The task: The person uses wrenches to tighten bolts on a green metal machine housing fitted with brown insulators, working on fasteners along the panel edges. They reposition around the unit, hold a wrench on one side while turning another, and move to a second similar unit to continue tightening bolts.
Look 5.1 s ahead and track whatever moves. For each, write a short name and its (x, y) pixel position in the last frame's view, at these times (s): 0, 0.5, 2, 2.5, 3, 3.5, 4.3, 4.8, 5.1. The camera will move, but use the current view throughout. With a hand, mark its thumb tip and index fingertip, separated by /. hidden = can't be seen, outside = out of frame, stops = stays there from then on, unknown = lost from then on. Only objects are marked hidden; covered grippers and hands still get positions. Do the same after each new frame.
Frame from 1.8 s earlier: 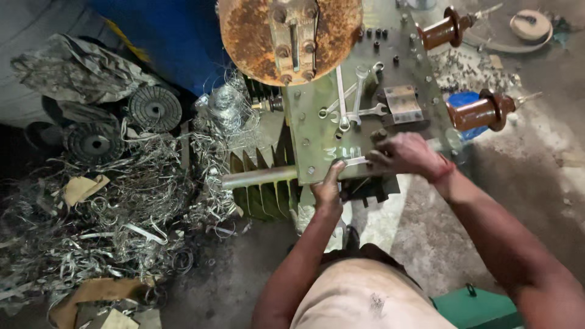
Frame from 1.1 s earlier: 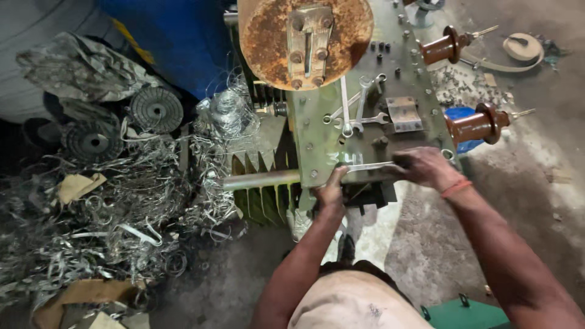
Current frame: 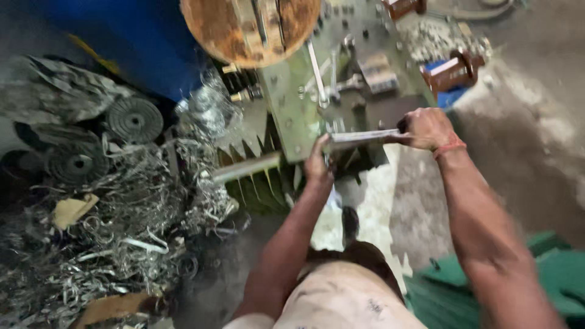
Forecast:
long silver ring wrench: (379, 136) (375, 128) (372, 150) (380, 163) (401, 124) (418, 149) (421, 143) (399, 128) (403, 144)
silver open-end wrench: (330, 177) (324, 170) (323, 176) (322, 208) (339, 187) (354, 181) stops
left hand: (326, 137)/(327, 139) (321, 142)/(318, 140) (316, 131)/(316, 131) (325, 186)/(323, 175) (344, 163)/(348, 164) (352, 159)/(350, 153) (347, 158)/(347, 154) (349, 138)/(341, 139) (347, 138)/(349, 142)
right hand: (389, 141)/(404, 136) (388, 131)/(404, 122) (368, 158)/(402, 160) (372, 149)/(364, 151) (378, 131)/(382, 134) (391, 144)/(394, 148) (394, 138)/(397, 144) (388, 131)/(398, 128) (400, 143)/(436, 154)

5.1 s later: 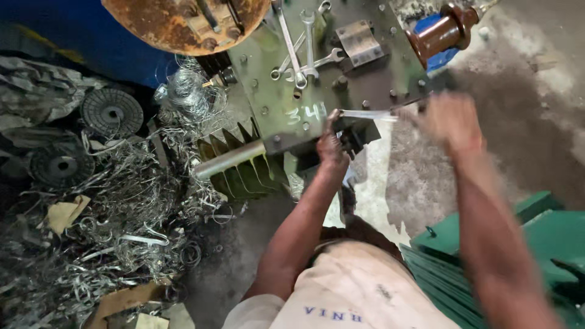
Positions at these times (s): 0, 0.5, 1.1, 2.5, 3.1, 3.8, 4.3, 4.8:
long silver ring wrench: (393, 116) (387, 101) (370, 153) (390, 142) (404, 68) (403, 66) (386, 63) (412, 86)
silver open-end wrench: (346, 161) (346, 158) (346, 161) (325, 181) (375, 148) (373, 142) (379, 141) (378, 131)
left hand: (333, 113)/(336, 116) (333, 121)/(335, 121) (331, 107)/(338, 111) (327, 164)/(326, 155) (373, 138)/(374, 137) (364, 133)/(350, 126) (361, 126)/(350, 118) (360, 121)/(354, 116)
right hand: (389, 117)/(428, 125) (400, 107)/(412, 89) (378, 172)/(402, 171) (385, 128)/(381, 148) (389, 86)/(388, 79) (381, 85)/(379, 81) (376, 80)/(372, 76) (390, 94)/(384, 99)

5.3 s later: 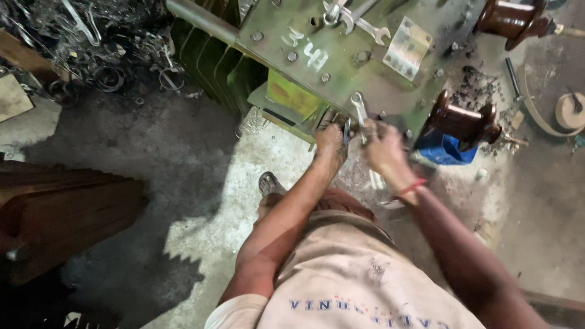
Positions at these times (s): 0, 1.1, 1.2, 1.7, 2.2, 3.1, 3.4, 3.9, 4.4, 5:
long silver ring wrench: (371, 149) (417, 73) (416, 106) (416, 76) (415, 120) (371, 105) (386, 90) (377, 99) (414, 110) (412, 112)
silver open-end wrench: (346, 139) (346, 141) (348, 141) (347, 141) (344, 138) (350, 136) (347, 135) (351, 133) (336, 149) (335, 148)
left hand: (345, 114)/(344, 109) (343, 116)/(342, 105) (345, 117)/(343, 105) (345, 115)/(343, 103) (341, 121)/(341, 112) (339, 101)/(344, 93) (337, 89)/(347, 99) (344, 97)/(349, 95) (335, 118)/(345, 120) (339, 129)/(344, 130)
right hand: (371, 129)/(372, 124) (381, 86)/(382, 84) (374, 102)/(373, 94) (384, 87)/(388, 87) (390, 108)/(389, 111) (343, 112)/(360, 90) (351, 101)/(361, 86) (349, 96)/(358, 87) (389, 101)/(386, 96) (382, 102)/(382, 96)

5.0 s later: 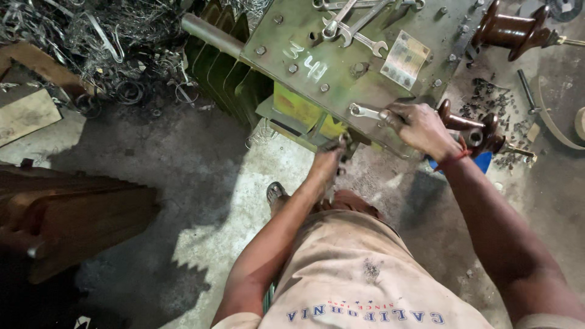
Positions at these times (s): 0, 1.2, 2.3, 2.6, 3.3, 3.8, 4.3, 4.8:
long silver ring wrench: (414, 124) (414, 95) (418, 114) (406, 139) (375, 161) (416, 82) (421, 114) (390, 152)
silver open-end wrench: (339, 160) (345, 148) (350, 150) (353, 149) (351, 150) (349, 152) (347, 151) (351, 147)
left hand: (342, 141)/(348, 142) (346, 127)/(345, 114) (348, 125)/(347, 114) (350, 128)/(348, 116) (348, 128)/(347, 116) stops
right hand: (384, 114)/(384, 109) (371, 101)/(376, 103) (392, 109)/(389, 106) (377, 121)/(375, 118) (373, 126)/(370, 118) (375, 103)/(383, 108) (384, 109)/(384, 110) (372, 133)/(385, 121)

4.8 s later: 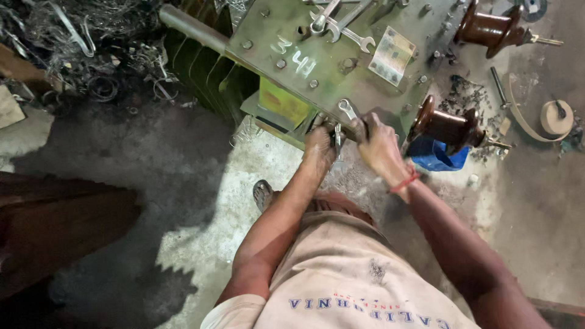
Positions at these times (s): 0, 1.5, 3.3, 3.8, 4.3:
long silver ring wrench: (377, 147) (359, 166) (386, 69) (318, 149) (368, 55)
right hand: (359, 129)/(371, 116) (366, 215)/(360, 215) (409, 5)/(429, 7) (291, 205)/(288, 192) outside

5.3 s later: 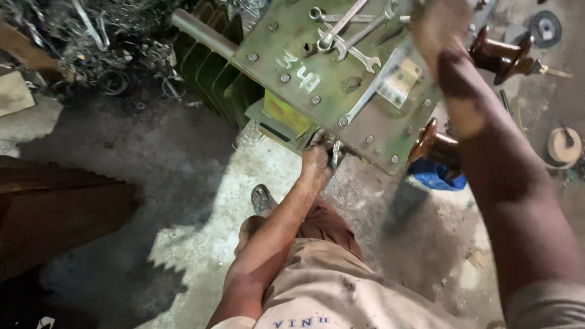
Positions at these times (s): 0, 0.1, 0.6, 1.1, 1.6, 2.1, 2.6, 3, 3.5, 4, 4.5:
long silver ring wrench: (382, 78) (404, 115) (307, 160) (376, 77) (326, 174) (366, 161) (398, 140) (397, 125) (386, 148) (374, 160) (357, 164)
silver open-end wrench: (335, 160) (337, 160) (338, 158) (330, 160) (337, 158) (334, 157) (337, 157) (332, 165) (333, 175) stops
left hand: (334, 139)/(333, 126) (336, 139)/(335, 128) (333, 141)/(335, 134) (328, 137)/(327, 127) (328, 126)/(337, 134) (333, 127)/(339, 123) (344, 115)/(340, 113) (341, 117)/(338, 115) (341, 116)/(338, 117) stops
right hand: (423, 14)/(441, 23) (447, 83)/(455, 90) (266, 201)/(267, 191) (397, 20)/(414, 14) (317, 196)/(312, 179) (367, 145)/(355, 150) (375, 140)/(368, 118) (382, 125)/(382, 123) (367, 142)/(373, 147) (358, 152)/(357, 152) (351, 156)/(351, 159)

